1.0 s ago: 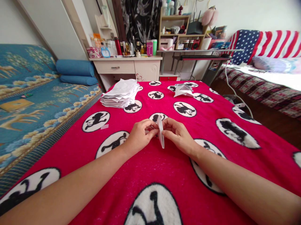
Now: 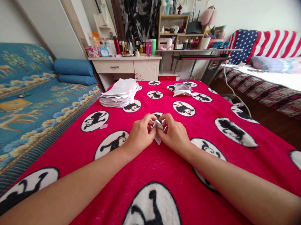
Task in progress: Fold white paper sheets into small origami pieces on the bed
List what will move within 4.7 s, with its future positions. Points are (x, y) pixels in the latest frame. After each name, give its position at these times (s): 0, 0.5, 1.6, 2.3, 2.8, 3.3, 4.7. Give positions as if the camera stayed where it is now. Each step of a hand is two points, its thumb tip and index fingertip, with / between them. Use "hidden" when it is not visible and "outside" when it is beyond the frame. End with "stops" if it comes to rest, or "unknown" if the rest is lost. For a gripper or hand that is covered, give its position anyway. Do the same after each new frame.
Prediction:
small white origami paper boat: (158, 131) (160, 131) (160, 126) (156, 121) (157, 120) (158, 120) (154, 121)
left hand: (154, 128)/(157, 121) (156, 129)/(162, 123) (159, 131)/(159, 132) (157, 126)/(158, 125) (158, 131)/(162, 128) (163, 135)/(164, 127) (158, 130)/(156, 127)
right hand: (160, 129)/(159, 122) (163, 128)/(163, 121) (163, 121)/(163, 131) (161, 121)/(163, 124) (163, 121)/(166, 119) (164, 121)/(165, 120) (159, 129)/(157, 128)

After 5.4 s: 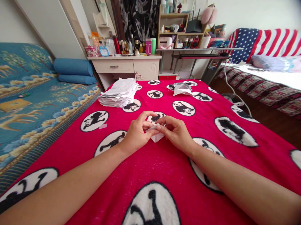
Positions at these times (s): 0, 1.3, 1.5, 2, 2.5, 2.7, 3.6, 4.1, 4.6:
small white origami paper boat: (157, 133) (154, 134) (156, 129) (155, 128) (152, 125) (154, 125) (154, 126) (156, 122) (157, 116)
left hand: (161, 130)/(155, 116) (153, 123)/(152, 128) (162, 131)/(157, 123) (156, 122)/(154, 127) (157, 127)/(157, 123) (157, 126)/(156, 121) (142, 122)/(147, 122) (152, 125)/(147, 124) (147, 119)/(148, 117)
right hand: (157, 127)/(157, 125) (154, 129)/(159, 137) (159, 123)/(159, 132) (158, 123)/(159, 134) (160, 123)/(158, 121) (160, 124)/(157, 123) (167, 122)/(163, 121) (170, 119)/(167, 119) (173, 114)/(170, 114)

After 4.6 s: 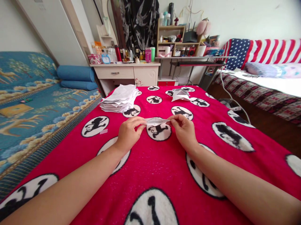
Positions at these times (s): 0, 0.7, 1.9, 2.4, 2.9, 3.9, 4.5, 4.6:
small white origami paper boat: (156, 121) (155, 121) (178, 103) (177, 102) (177, 100) (180, 97) stops
left hand: (147, 125)/(148, 123) (148, 131)/(154, 117) (147, 131)/(152, 126) stops
right hand: (171, 120)/(169, 120) (162, 125)/(158, 121) (191, 102)/(186, 99) (183, 102)/(185, 105) (185, 102)/(186, 102) (187, 96)/(187, 97) (187, 97)/(188, 94) (186, 98)/(188, 96)

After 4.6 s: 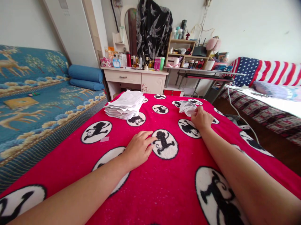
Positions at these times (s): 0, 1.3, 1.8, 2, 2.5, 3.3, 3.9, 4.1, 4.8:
left hand: (153, 145)/(158, 139) (153, 145)/(158, 139) (153, 145)/(158, 139) (153, 145)/(158, 139) (153, 145)/(158, 139) (153, 145)/(158, 139) (158, 128)/(155, 131) stops
right hand: (195, 113)/(197, 110) (187, 113)/(190, 113) (186, 113)/(186, 114) (187, 113)/(185, 113) (189, 113)/(188, 104) (187, 115)/(185, 111) (189, 113)/(187, 111) (190, 112)/(188, 111) (188, 117)/(193, 107)

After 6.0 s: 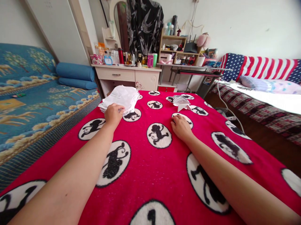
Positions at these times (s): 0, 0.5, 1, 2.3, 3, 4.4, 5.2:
creased white paper sheet: (122, 97) (121, 96) (120, 99) (158, 132) (161, 130) (157, 120) (159, 132)
left hand: (124, 110)/(124, 108) (128, 113)/(125, 108) (124, 107)/(124, 106) (150, 133)/(151, 127) (152, 129)/(146, 113) (153, 131)/(153, 125) (140, 125)/(145, 129)
right hand: (172, 121)/(171, 120) (172, 121)/(171, 120) (172, 121)/(171, 120) (171, 126)/(170, 122) (173, 121)/(175, 109) (170, 129)/(166, 129) (178, 118)/(176, 115)

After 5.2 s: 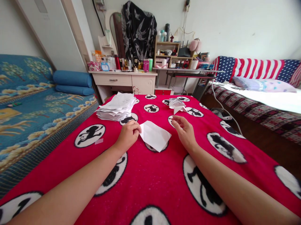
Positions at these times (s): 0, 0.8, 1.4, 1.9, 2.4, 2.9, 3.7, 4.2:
creased white paper sheet: (155, 136) (156, 137) (152, 147) (152, 143) (153, 145) (156, 148) (164, 146) (157, 150)
left hand: (137, 130)/(141, 133) (148, 130)/(149, 125) (151, 137)/(149, 133) (150, 136)/(144, 127) (149, 139)/(147, 132) (148, 140)/(151, 139) (154, 147)/(159, 142) (154, 147)/(159, 139)
right hand: (173, 121)/(171, 118) (167, 126)/(168, 121) (157, 142)/(156, 140) (156, 150)/(156, 143) (159, 146)/(156, 139) (161, 145)/(155, 133) (167, 137)/(171, 136) (162, 147)/(159, 142)

